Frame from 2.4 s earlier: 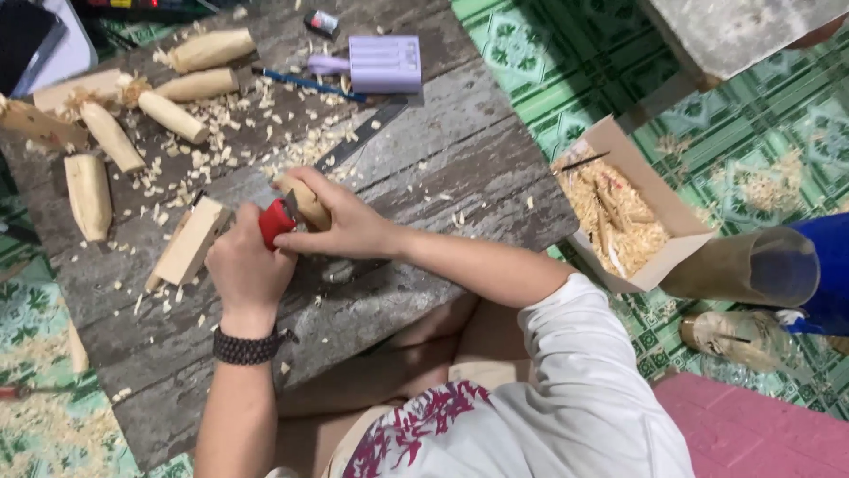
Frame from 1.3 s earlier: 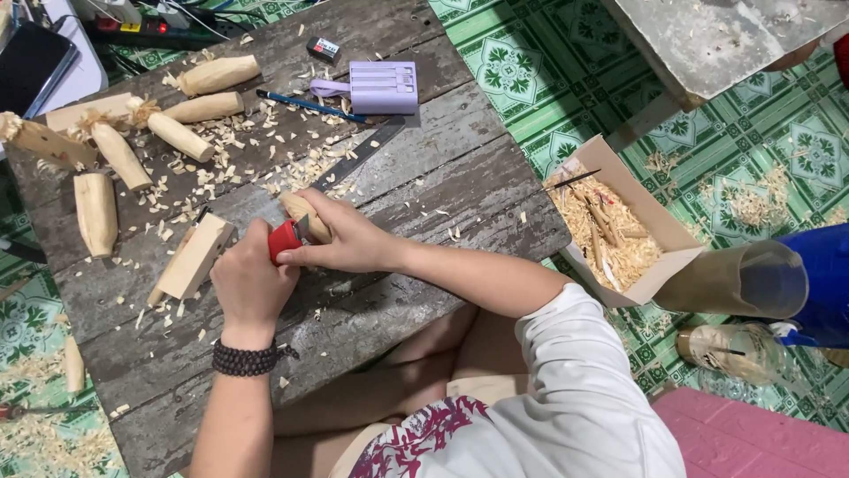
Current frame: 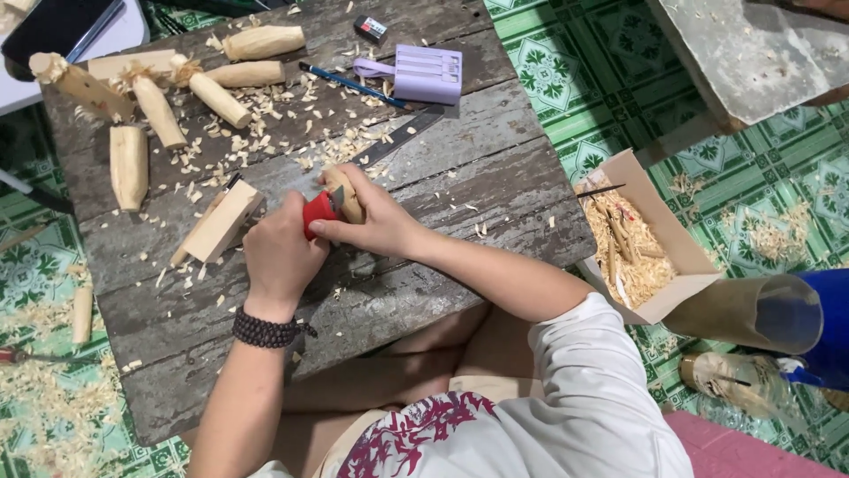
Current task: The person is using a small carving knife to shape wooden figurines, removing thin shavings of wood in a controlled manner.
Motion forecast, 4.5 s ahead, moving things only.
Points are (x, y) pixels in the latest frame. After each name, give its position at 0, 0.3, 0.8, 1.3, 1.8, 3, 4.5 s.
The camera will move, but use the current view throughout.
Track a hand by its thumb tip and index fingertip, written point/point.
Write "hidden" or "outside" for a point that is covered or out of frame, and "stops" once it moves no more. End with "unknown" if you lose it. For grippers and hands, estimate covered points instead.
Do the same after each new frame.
tapered wooden figurine blank: (344, 195) (342, 195) (341, 197) (342, 199) (344, 199) (367, 171) (339, 202)
right hand: (308, 231)/(315, 179) (309, 232)/(316, 180) (311, 229)/(317, 190) (310, 230)/(317, 192) (309, 232)/(319, 195) (357, 184)/(383, 181) (315, 263)/(308, 202)

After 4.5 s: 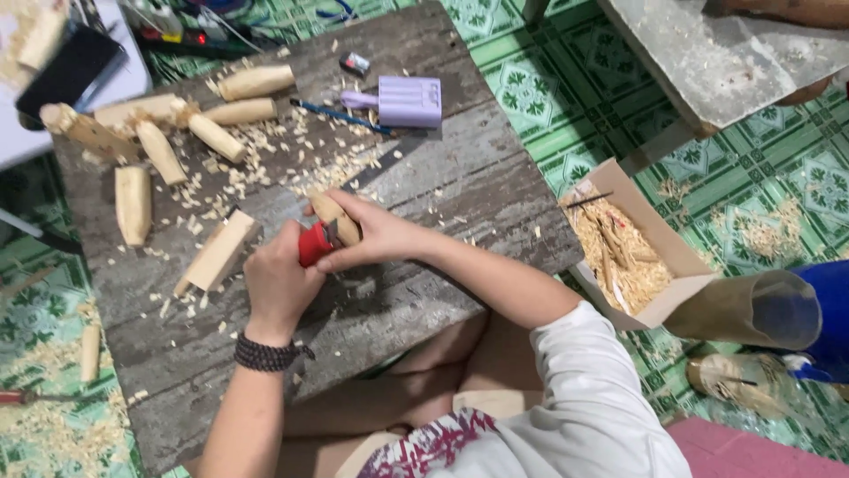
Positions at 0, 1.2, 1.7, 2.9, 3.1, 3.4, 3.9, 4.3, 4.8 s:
red-handled utility knife: (314, 243) (331, 236) (332, 233) (326, 234) (323, 232) (314, 231) (328, 239) (328, 232) (325, 242)
right hand: (315, 276)/(307, 220) (307, 257)/(320, 213) (309, 251)/(325, 213) (314, 248)/(328, 207) (310, 244)/(324, 209) (306, 250)/(315, 209) (305, 262)/(313, 210) (309, 246)/(318, 217) (310, 267)/(317, 215)

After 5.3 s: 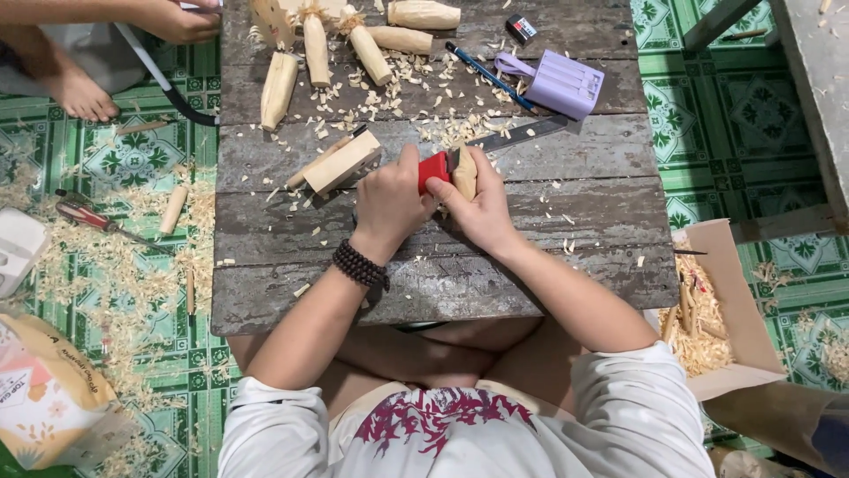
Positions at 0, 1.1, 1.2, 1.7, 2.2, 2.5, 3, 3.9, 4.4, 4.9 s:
red-handled utility knife: (432, 171) (420, 162) (418, 160) (433, 144) (304, 88) (423, 151) (430, 168) (419, 164) (414, 168) (416, 157)
tapered wooden figurine blank: (463, 173) (465, 165) (465, 165) (465, 167) (467, 171) (477, 168) (459, 175) (453, 155) (451, 160) (451, 162)
left hand: (425, 185)/(413, 172) (423, 174)/(401, 165) (420, 171)/(399, 163) (436, 152)/(407, 146) (292, 127)/(303, 86) (413, 164)/(414, 133) (417, 187)/(414, 155) (411, 177)/(406, 156) (411, 174)/(404, 161) (410, 170)/(398, 162)
right hand: (425, 182)/(442, 161) (427, 177)/(444, 150) (428, 174)/(444, 154) (432, 160)/(444, 165) (466, 147)/(454, 155) (493, 134)/(477, 134) (463, 150)/(443, 140) (411, 177)/(439, 141) (412, 178)/(439, 134) (416, 166)/(437, 141)

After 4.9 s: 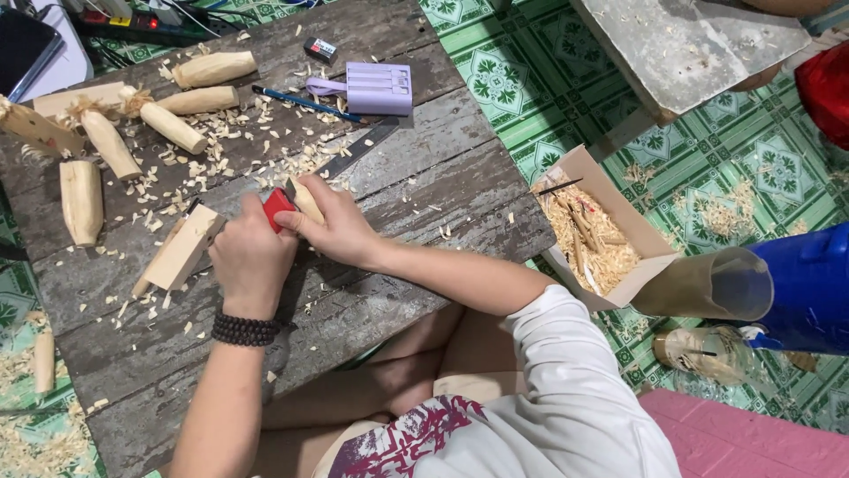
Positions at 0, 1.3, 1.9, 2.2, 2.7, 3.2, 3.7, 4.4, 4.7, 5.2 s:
red-handled utility knife: (277, 208) (293, 216) (288, 208) (306, 225) (302, 213) (300, 212) (302, 217) (307, 216) (306, 212) (300, 223)
left hand: (277, 223)/(261, 219) (290, 230)/(271, 219) (291, 226)/(271, 210) (302, 241)/(284, 221) (297, 224)/(277, 218) (299, 225)/(277, 221) (303, 239)/(280, 218) stops
right hand: (269, 221)/(285, 188) (271, 241)/(279, 195) (283, 232)/(294, 210) (284, 251)/(299, 206) (280, 241)/(297, 212) (279, 237)/(301, 219) (290, 234)/(302, 200) (282, 235)/(294, 199) (281, 233)/(296, 202) (283, 252)/(288, 201)

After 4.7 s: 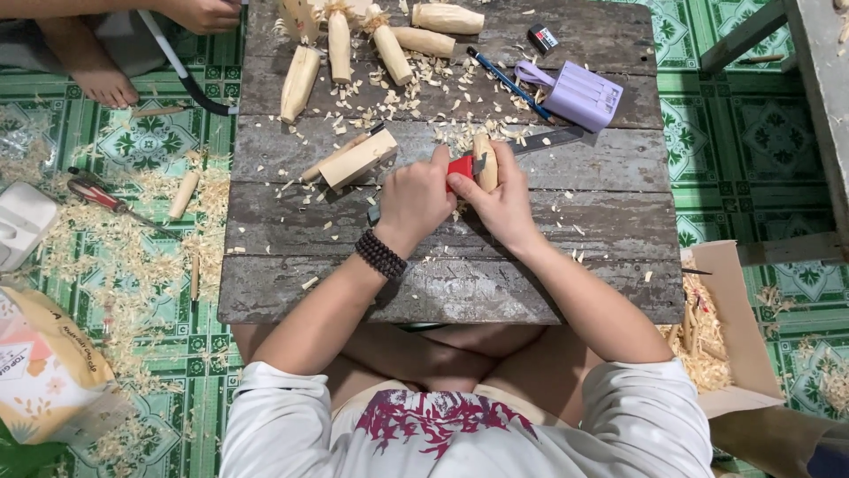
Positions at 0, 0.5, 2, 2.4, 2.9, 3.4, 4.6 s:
right hand: (443, 177)/(467, 156) (438, 194)/(463, 152) (444, 201)/(459, 156) (444, 187)/(469, 157) (444, 181)/(465, 163) (454, 179)/(464, 170) (444, 167)/(470, 141)

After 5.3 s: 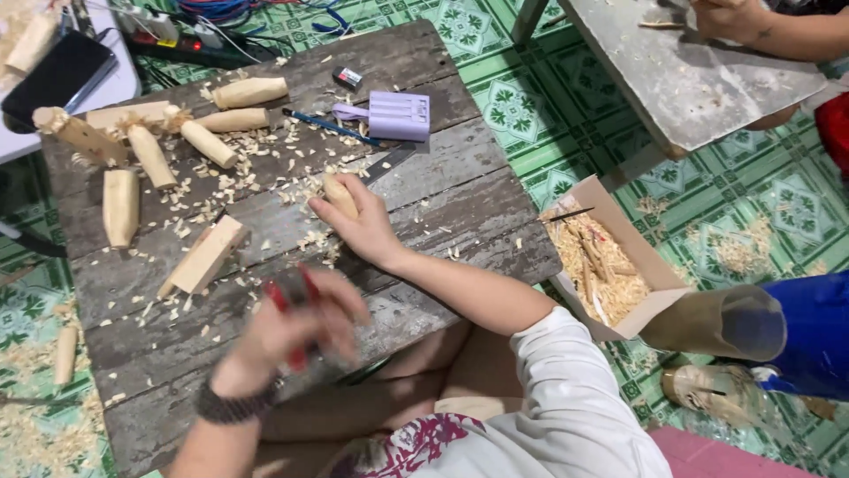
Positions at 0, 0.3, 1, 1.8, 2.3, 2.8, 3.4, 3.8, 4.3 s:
red-handled utility knife: (295, 319) (362, 393) (515, 339) (337, 217) (318, 228) (326, 224) (316, 216) (317, 227) (327, 217)
tapered wooden figurine blank: (340, 195) (341, 202) (336, 203) (365, 203) (335, 213) (331, 214) (347, 207) (332, 215) (337, 222)
left hand: (333, 326)/(351, 317) (380, 407)/(410, 390) (545, 366)/(577, 265) (341, 226)/(316, 197) (326, 238)/(299, 233) (322, 235)/(305, 233) (320, 226)/(302, 229) (319, 244)/(298, 238) (322, 233)/(304, 230)
right hand: (312, 207)/(324, 189) (318, 208)/(324, 185) (320, 213)/(323, 189) (344, 222)/(340, 180) (309, 248)/(310, 200) (308, 238)/(312, 197) (312, 232)/(321, 194) (301, 250)/(304, 202) (309, 236)/(316, 214)

